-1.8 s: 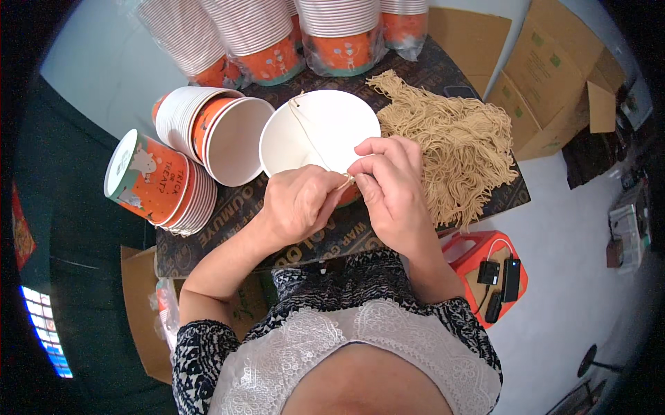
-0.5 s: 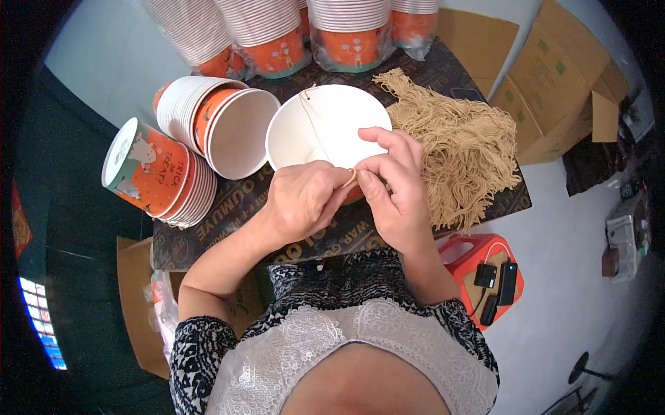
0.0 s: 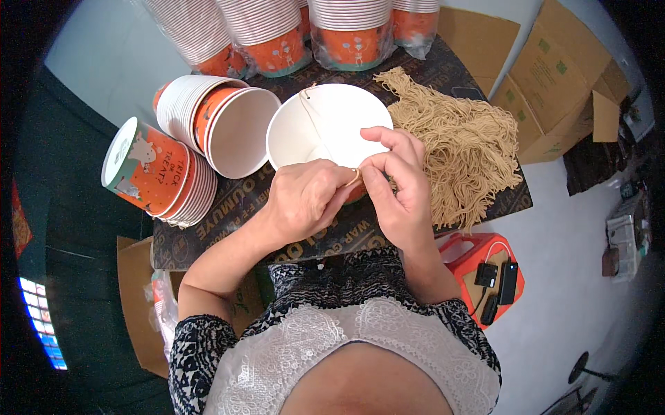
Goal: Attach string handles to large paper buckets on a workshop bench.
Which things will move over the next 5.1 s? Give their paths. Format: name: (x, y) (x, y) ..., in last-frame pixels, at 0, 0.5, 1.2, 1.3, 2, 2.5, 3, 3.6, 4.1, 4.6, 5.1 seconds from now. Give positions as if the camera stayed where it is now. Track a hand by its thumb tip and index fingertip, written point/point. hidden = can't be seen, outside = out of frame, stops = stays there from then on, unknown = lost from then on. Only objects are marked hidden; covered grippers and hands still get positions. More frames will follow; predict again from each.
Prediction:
orange paper bucket: (328, 135) (332, 134) (329, 134) (328, 133) (306, 158) (303, 162) (304, 158) (307, 157) (306, 156) (311, 156) (308, 162)
tan string: (320, 138) (325, 131) (318, 124) (318, 124) (315, 160) (320, 163) (318, 161) (316, 159) (310, 152) (344, 163) (346, 168)
left hand: (351, 184)/(351, 175) (350, 178)/(352, 169) (344, 166)/(339, 163) (344, 169)/(340, 166) (318, 202)/(313, 195) (334, 212)/(332, 209) (333, 214)/(327, 208) (332, 217)/(332, 209) (340, 221)/(332, 212) (329, 209)/(321, 205) (284, 191)/(288, 177)
right hand: (364, 173)/(367, 171) (370, 174)/(376, 172) (368, 183)/(373, 179) (366, 185)/(371, 178) (350, 198)/(354, 195) (348, 201)/(351, 198) (346, 202)/(348, 200) (341, 208)/(350, 207) (347, 203)/(353, 205) (373, 212)/(379, 209) (362, 226)/(367, 223)

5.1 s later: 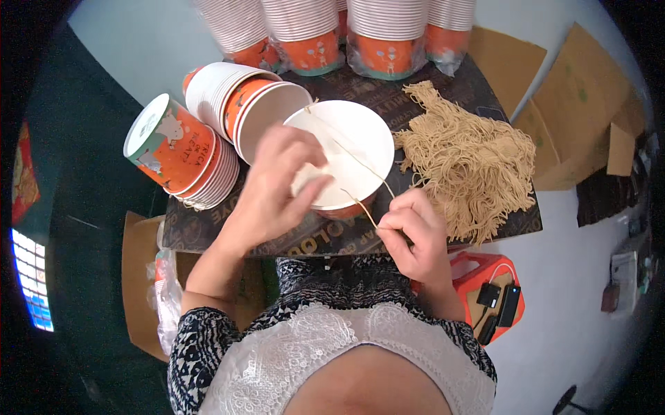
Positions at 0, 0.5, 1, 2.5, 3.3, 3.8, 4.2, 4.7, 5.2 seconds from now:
orange paper bucket: (339, 159) (305, 212) (99, 242) (150, 125) (180, 149) (173, 145) stops
orange paper bucket: (268, 114) (268, 114) (268, 114) (268, 114) (268, 114) (268, 114) (285, 129) (289, 130) (286, 137)
orange paper bucket: (243, 99) (243, 99) (243, 99) (243, 99) (243, 99) (243, 99) (243, 99) (256, 95) (256, 94)
tan string: (371, 171) (362, 170) hidden (168, 167) hidden hidden hidden hidden hidden
left hand: (311, 183)/(318, 170) (265, 261)/(266, 254) (106, 286)/(107, 279) (208, 139)/(226, 126) (178, 117)/(167, 106) (261, 119)/(254, 106) (248, 117)/(248, 110) (247, 130)/(251, 114) (243, 129)/(243, 126)
right hand: (382, 228)/(388, 225) (398, 208)/(398, 203) (390, 182)/(379, 177) (383, 197)/(374, 202) (376, 199)/(367, 202) (370, 206)/(362, 207) (363, 208)/(356, 209) (468, 187)/(464, 180) (428, 196)/(428, 188)

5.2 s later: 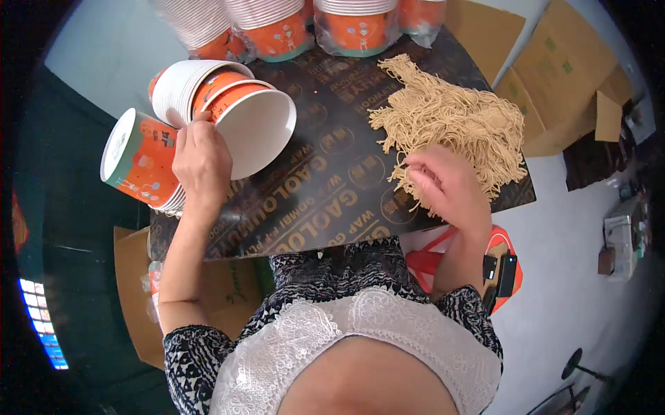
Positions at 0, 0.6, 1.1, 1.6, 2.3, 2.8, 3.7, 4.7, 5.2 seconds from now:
orange paper bucket: (255, 131) (253, 136) (253, 136) (272, 119) (359, 136) (356, 160) (343, 166) (284, 159) (284, 159)
orange paper bucket: (219, 89) (225, 90) (225, 84) (242, 90) (278, 104) (272, 129) (252, 86) stops
tan string: hidden hidden (391, 173) (369, 201) hidden hidden hidden (308, 216) (327, 226)
left hand: (210, 128)/(210, 125) (204, 130)/(202, 123) (202, 136)/(201, 125) (205, 140)/(197, 90) (309, 185)/(275, 126) (271, 174)/(257, 146) (212, 137)/(195, 119) (311, 223)/(286, 214) (317, 226)/(310, 229)
right hand: (413, 175)/(412, 166) (416, 202)/(414, 200) (363, 220)/(365, 217) (311, 265)/(305, 257) (430, 167)/(429, 158) (398, 151)/(394, 133) (397, 144)/(389, 152) (329, 204)/(315, 138) (331, 229)/(336, 225)

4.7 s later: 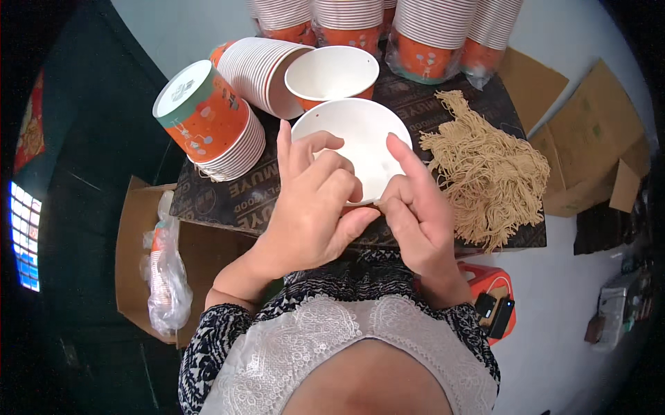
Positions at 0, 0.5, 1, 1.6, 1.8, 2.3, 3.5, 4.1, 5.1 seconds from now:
orange paper bucket: (351, 151) (351, 151) (351, 151) (355, 154) (352, 154) (350, 155) (334, 151) (343, 149) (345, 153)
tan string: (369, 204) (380, 218) (390, 210) (389, 202) (388, 200) (386, 200) (381, 158) hidden (392, 178)
left hand: (367, 212)/(350, 197) (371, 216)/(367, 216) (343, 206)/(353, 201) (350, 167)/(359, 159) (355, 178)/(369, 167) (373, 197)/(378, 188) (382, 184)/(376, 192) (396, 186)/(390, 187) (388, 181)/(384, 176)
right hand: (389, 199)/(394, 139) (381, 223)/(387, 220) (396, 216)/(400, 224) (392, 208)/(397, 216) (392, 207)/(397, 213) (386, 206)/(394, 208) (387, 164)/(383, 155) (405, 163)/(389, 158) (394, 192)/(401, 186)

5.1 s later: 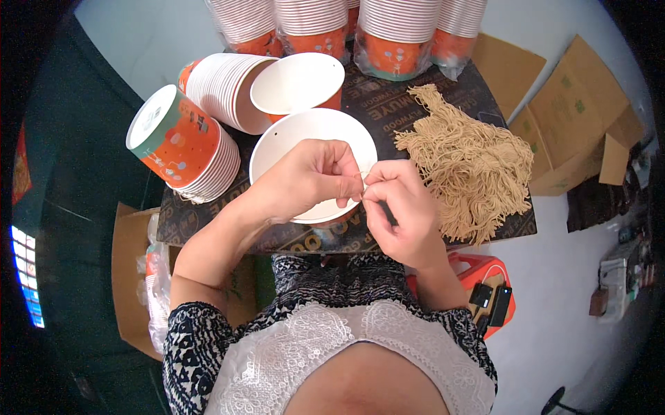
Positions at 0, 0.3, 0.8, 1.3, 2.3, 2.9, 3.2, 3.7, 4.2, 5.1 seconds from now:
orange paper bucket: (313, 166) (310, 163) (313, 162) (319, 160) (325, 158) (327, 158) (325, 158) (328, 159) (331, 158) (316, 182)
tan string: (364, 187) (364, 180) (359, 175) (362, 182) (363, 202) (362, 202) (362, 202) (361, 209) (364, 222) (351, 176)
left hand: (360, 190)/(355, 186) (356, 200)/(350, 195) (346, 197)/(346, 185) (352, 197)/(348, 184) (345, 193)/(344, 186) (347, 201)/(350, 194) (349, 207)/(350, 202) (346, 210)/(344, 206) (339, 202)/(337, 198) (249, 148)/(269, 143)
right hand: (367, 200)/(373, 194) (375, 182)/(373, 171) (367, 180)/(356, 161) (368, 194)/(366, 187) (370, 208)/(377, 203) (364, 203)/(366, 203) (360, 206)/(365, 205) (365, 209)/(371, 206) (380, 235)/(381, 233) (488, 197)/(461, 214)

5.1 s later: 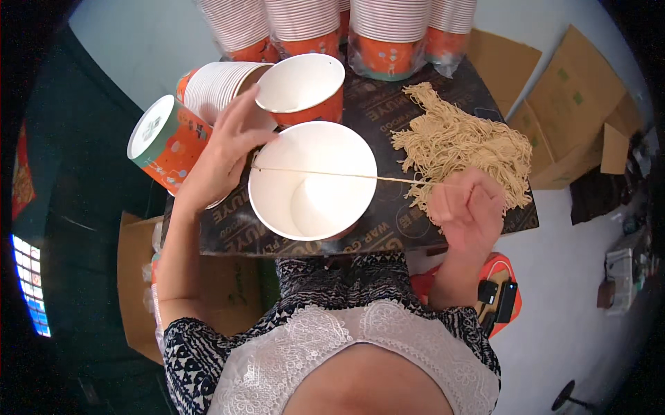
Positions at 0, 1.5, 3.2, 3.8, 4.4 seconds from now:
orange paper bucket: (313, 182) (312, 177) (312, 163) stops
tan string: (348, 175) (338, 199) (355, 156) (359, 154) (362, 161)
left hand: (249, 152)/(269, 146) (361, 250)/(354, 227) (328, 186)/(337, 183) (332, 201)/(347, 192) (331, 190)/(328, 191)
right hand: (484, 190)/(458, 208) (390, 222)/(391, 220) (367, 217)/(371, 216) (364, 209)/(368, 208) (371, 214)/(377, 209)

